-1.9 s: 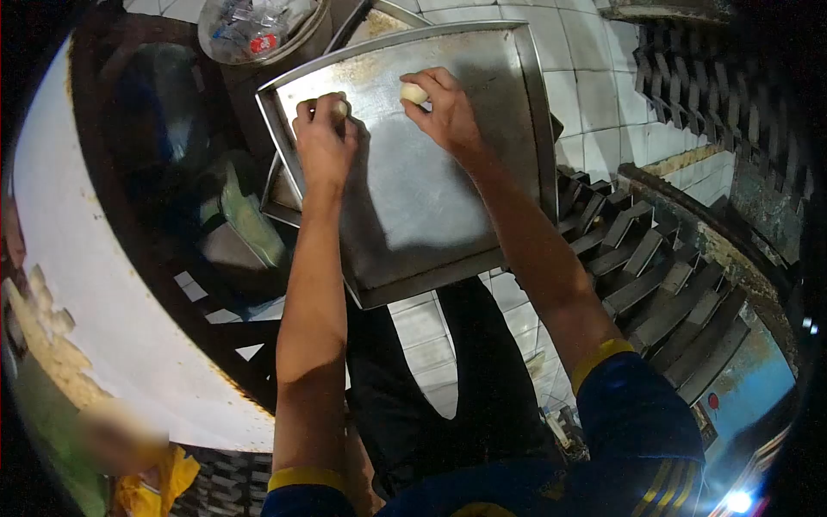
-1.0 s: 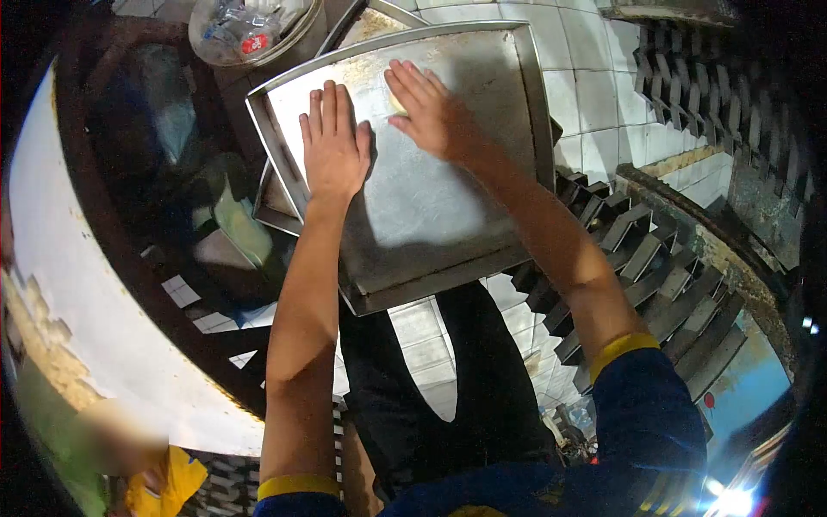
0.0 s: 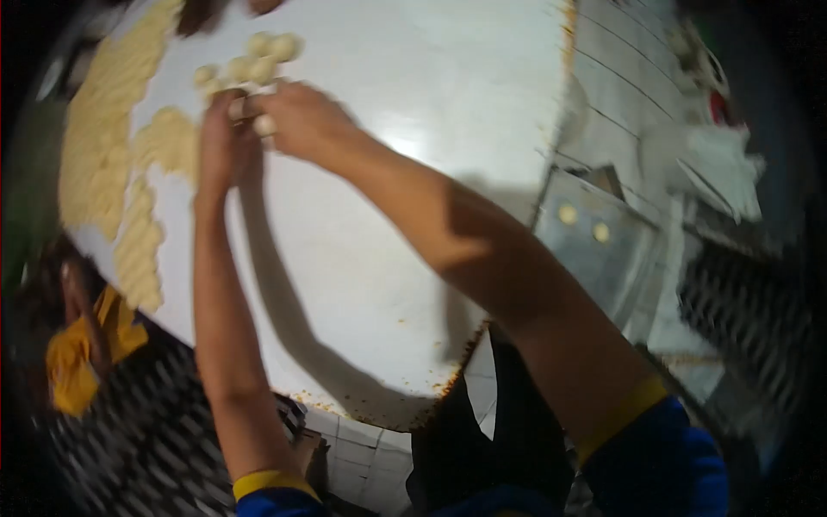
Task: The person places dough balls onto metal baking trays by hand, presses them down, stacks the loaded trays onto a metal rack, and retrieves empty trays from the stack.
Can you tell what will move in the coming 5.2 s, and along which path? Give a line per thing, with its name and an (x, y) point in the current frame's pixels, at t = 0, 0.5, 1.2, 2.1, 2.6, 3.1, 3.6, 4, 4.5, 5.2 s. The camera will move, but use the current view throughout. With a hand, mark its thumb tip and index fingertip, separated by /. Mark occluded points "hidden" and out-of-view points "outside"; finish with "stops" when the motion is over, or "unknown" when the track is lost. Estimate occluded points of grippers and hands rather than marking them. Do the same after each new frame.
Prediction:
dough ball: (238, 110) (589, 303) (575, 264) (556, 261) stops
dough ball: (264, 125) (604, 285) (594, 273) hidden hidden (584, 271) stops
dough ball: hidden hidden hidden hidden (265, 69) (542, 264) (638, 251) hidden hidden (628, 244)
dough ball: hidden hidden hidden (408, 54) (327, 52) (605, 256) (627, 291) (626, 288) (629, 287) (615, 285)
left hand: (245, 121)/(246, 87) (576, 315)/(569, 294) (574, 277)/(577, 252) (595, 315)/(610, 271) (273, 77)/(255, 54) (556, 289)/(552, 257) (635, 256)/(647, 254) (625, 267)/(641, 257) (635, 264)/(653, 249) (626, 222)/(654, 161)
right hand: (270, 142)/(260, 112) (587, 294)/(592, 279) (577, 275)/(597, 255) (619, 264)/(620, 243) (328, 63)/(325, 33) (588, 268)/(604, 241) (619, 295)/(629, 287) (617, 290)/(633, 277) (625, 288)/(639, 273) (644, 257)/(650, 232)

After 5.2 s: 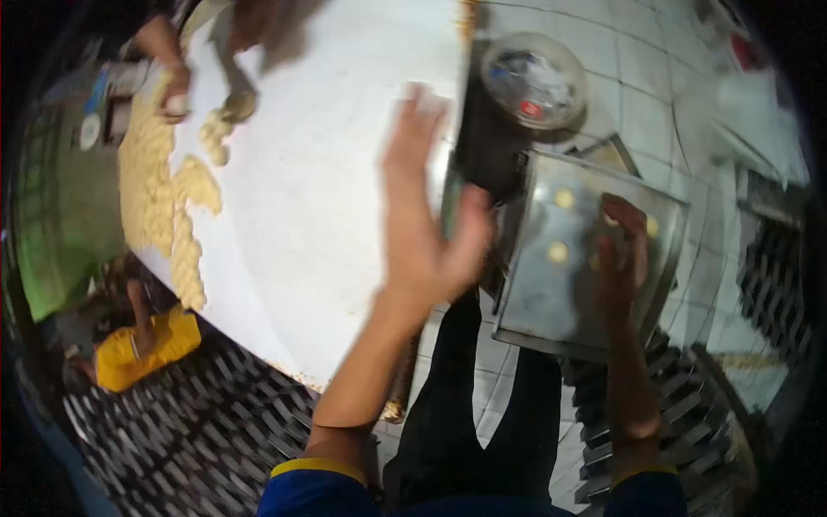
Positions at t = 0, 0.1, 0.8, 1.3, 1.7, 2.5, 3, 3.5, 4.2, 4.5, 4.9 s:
dough ball: hidden (218, 143) (209, 166) (514, 351) (542, 311) hidden hidden hidden (536, 306) stops
dough ball: hidden hidden (230, 145) (593, 333) (571, 322) (567, 322) (564, 322) (570, 311) stops
dough ball: hidden hidden hidden hidden hidden hidden hidden hidden (237, 111) (265, 91) (525, 323)
left hand: (469, 190)/(444, 101) (291, 153)/(250, 117) (222, 160)/(210, 155) (514, 363)/(514, 343) (539, 324)/(546, 306) (532, 341)/(548, 313) (536, 337)/(550, 309) (537, 338)/(551, 310) (389, 332)/(361, 298) (402, 334)/(380, 298) (413, 330)/(393, 297)
right hand: (601, 236)/(609, 202) (463, 165)/(444, 142) (225, 167)/(224, 146) (580, 341)/(595, 324) (566, 329)/(575, 315) (572, 344)/(564, 319) (570, 336)/(558, 314) (567, 345)/(557, 321) (271, 145)/(267, 106) (273, 96)/(266, 75) (511, 323)/(527, 301)

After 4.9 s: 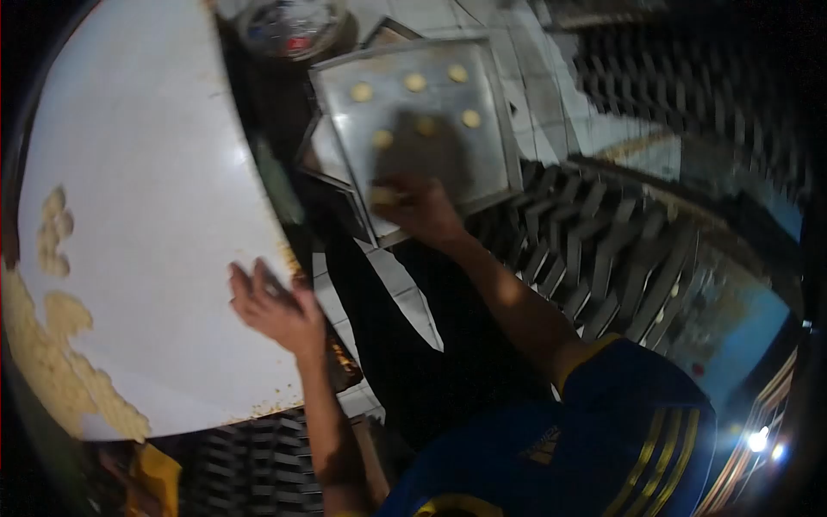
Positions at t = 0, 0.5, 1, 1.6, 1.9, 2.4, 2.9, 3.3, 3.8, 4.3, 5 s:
metal baking tray: (420, 132) (420, 132) (420, 132) (420, 132) (413, 133) (442, 135) (661, 333) (707, 431) (683, 362) (685, 349) (684, 501)
dough ball: (384, 196) (490, 168) (500, 169) (515, 170) (515, 170) (515, 170) (515, 170) (515, 170) (515, 170) (515, 170) hidden
left hand: (295, 276)/(256, 260) (300, 277)/(262, 259) (299, 278)/(261, 260) (301, 276)/(262, 260) (300, 275)/(258, 260) (300, 283)/(263, 265) (294, 270)/(249, 250) (283, 308)/(258, 272) (368, 370)/(330, 348) (394, 394)/(375, 381) (171, 405)/(150, 400)
right hand: (376, 211)/(377, 184) (470, 175)/(483, 158) (475, 153)/(498, 144) (505, 164)/(512, 160) (446, 217)/(432, 230) (449, 228)/(447, 214) (615, 388)/(611, 356) (664, 435)/(664, 425) (653, 378)/(650, 368) (655, 371)/(647, 373) (420, 514)/(392, 467)

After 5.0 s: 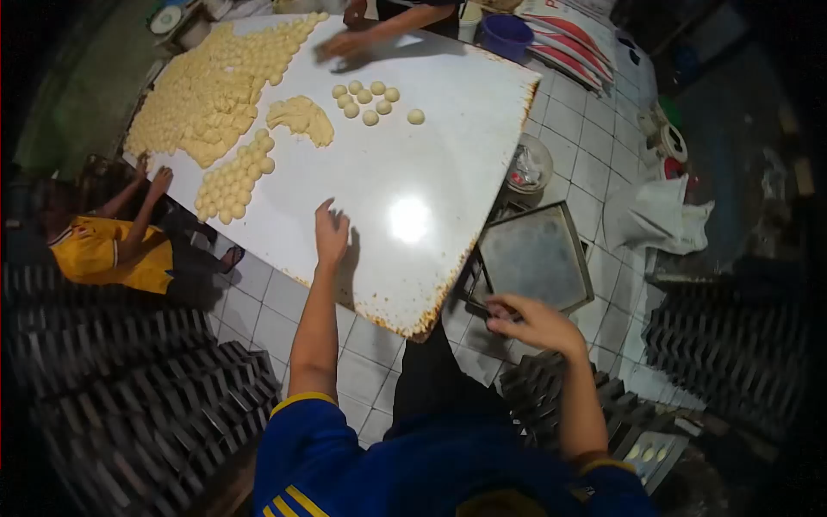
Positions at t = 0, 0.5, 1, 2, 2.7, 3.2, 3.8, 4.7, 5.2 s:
dough ball: (370, 118) (375, 112) (496, 166) hidden hidden (551, 230) stops
dough ball: (416, 116) (416, 111) (537, 184) hidden (563, 255) stops
dough ball: hidden hidden hidden hidden hidden (380, 96) (354, 114) (535, 240) hidden
dough ball: (384, 107) (384, 107) (384, 107) (384, 107) (384, 107) (384, 107) (403, 106) (539, 266) hidden
left hand: (343, 215)/(330, 200) (376, 122)/(371, 105) (492, 177)/(483, 163) (557, 243)/(566, 229) (560, 239)/(570, 222) (398, 117)/(390, 96) (372, 115)/(360, 104) (529, 245)/(539, 235) (532, 249)/(542, 236)
right hand: (491, 325)/(491, 302) (410, 119)/(415, 100) (528, 190)/(530, 183) (553, 257)/(566, 246) (561, 252)/(572, 243) (452, 124)/(453, 112) (401, 116)/(404, 104) (536, 270)/(544, 262) (530, 262)/(541, 252)

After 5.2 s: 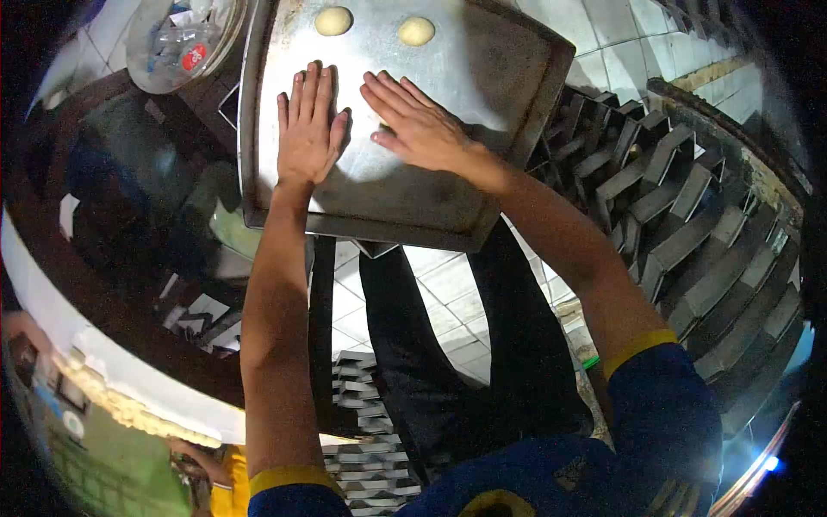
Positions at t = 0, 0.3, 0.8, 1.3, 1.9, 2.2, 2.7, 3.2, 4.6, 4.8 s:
dough ball: hidden hidden (83, 432) (94, 386) (205, 404) (303, 184) (301, 179) (300, 175) hidden hidden
dough ball: hidden hidden (68, 399) (77, 373) (267, 304) (387, 198) (377, 197) (366, 196) hidden hidden
dough ball: hidden hidden hidden hidden hidden hidden hidden hidden (96, 389) (97, 425)
left hand: (342, 112)/(326, 69) (335, 109)/(318, 65) (206, 293)/(93, 293) (94, 388)/(85, 393) (222, 419)/(185, 409) (318, 200)/(298, 178) (319, 188)/(284, 162) (319, 178)/(272, 159) (108, 394)/(98, 396) (104, 393)/(95, 396)
right hand: (370, 138)/(364, 89) (371, 139)/(359, 88) (224, 171)/(191, 104) (84, 379)/(70, 373) (269, 335)/(251, 297) (383, 213)/(379, 187) (367, 224)/(341, 194) (367, 214)/(340, 177) (100, 392)/(89, 389) (102, 432)/(94, 416)

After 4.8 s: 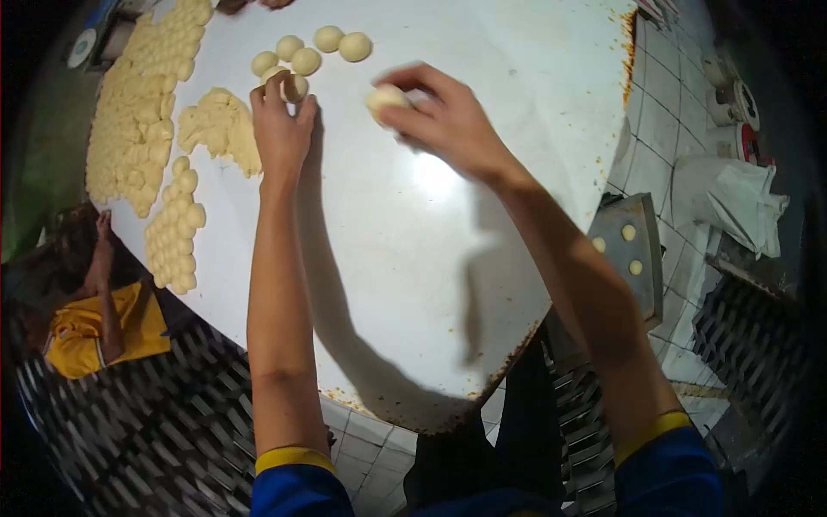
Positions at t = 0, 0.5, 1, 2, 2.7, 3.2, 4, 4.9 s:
dough ball: (386, 102) (637, 338) (632, 304) hidden (632, 304) stops
dough ball: (293, 88) (581, 294) (614, 317) hidden hidden (606, 314) stops
dough ball: hidden hidden hidden hidden (323, 85) (572, 315) (589, 338) hidden
left hand: (307, 97)/(289, 76) (597, 315)/(597, 290) (609, 329)/(622, 321) (607, 337)/(622, 318) (334, 85)/(291, 69) (564, 319)/(580, 294) (589, 350)/(603, 331) (543, 388)/(543, 367)
right hand: (384, 113)/(379, 93) (643, 341)/(647, 332) (630, 309)/(642, 303) (632, 300)/(644, 290) (463, 130)/(451, 113) (572, 321)/(573, 281) (611, 393)/(605, 387) (561, 344)/(581, 325)

